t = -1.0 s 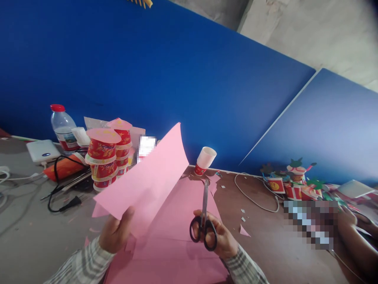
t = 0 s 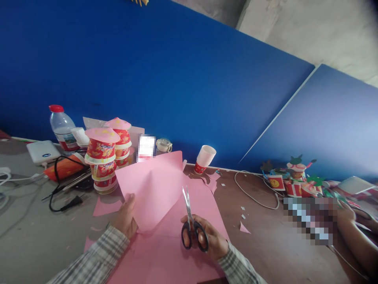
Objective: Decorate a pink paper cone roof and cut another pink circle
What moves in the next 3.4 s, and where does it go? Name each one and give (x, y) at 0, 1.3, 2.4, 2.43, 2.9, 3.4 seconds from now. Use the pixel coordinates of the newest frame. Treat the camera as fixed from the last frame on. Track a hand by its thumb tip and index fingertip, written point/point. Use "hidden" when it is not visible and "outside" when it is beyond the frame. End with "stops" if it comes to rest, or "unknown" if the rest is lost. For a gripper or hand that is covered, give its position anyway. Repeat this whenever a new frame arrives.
pink paper sheet: (152, 189) (165, 202) (163, 193) (162, 194) (165, 196) (165, 197)
black-handled scissors: (191, 221) (188, 221) (192, 220) (192, 219) (194, 213) (198, 198)
left hand: (134, 195)/(143, 190) (157, 216)/(171, 217) (162, 236)/(167, 223) (162, 236)/(167, 222) (165, 234)/(173, 224) (166, 230)/(177, 225)
right hand: (200, 238)/(183, 221) (200, 239)/(181, 223) (206, 236)/(184, 223) (206, 237)/(184, 224) (199, 223)/(188, 210) (191, 204)/(195, 195)

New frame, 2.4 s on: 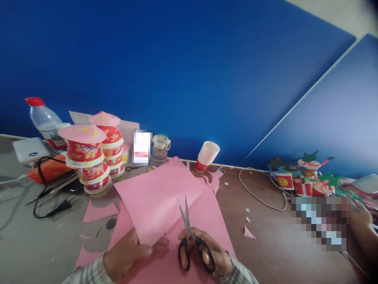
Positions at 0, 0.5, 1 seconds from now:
black-handled scissors: (190, 233) (193, 222) (198, 203)
left hand: (155, 252)/(162, 232) (158, 250)/(168, 234) (158, 249)/(173, 238)
right hand: (206, 258)/(181, 236) (199, 237)/(187, 217) (190, 211)/(195, 199)

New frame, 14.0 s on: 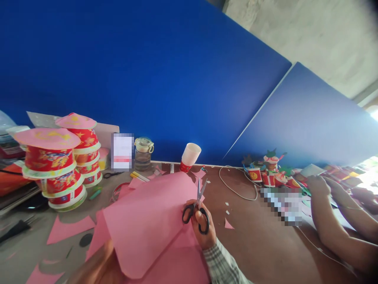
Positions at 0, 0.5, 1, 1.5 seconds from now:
pink paper sheet: (149, 221) (147, 221) (144, 213) (122, 201)
black-handled scissors: (197, 207) (194, 206) (197, 205) (169, 231)
right hand: (198, 213)/(189, 203) (194, 212)/(186, 203) (193, 214)/(189, 201) (169, 241)/(161, 228)

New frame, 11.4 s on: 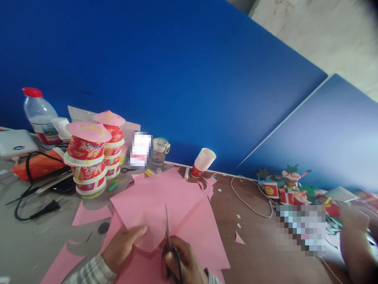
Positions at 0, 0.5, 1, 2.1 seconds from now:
right hand: (167, 256)/(160, 249) (167, 258)/(160, 252) (163, 259)/(159, 255) (159, 266)/(158, 259)

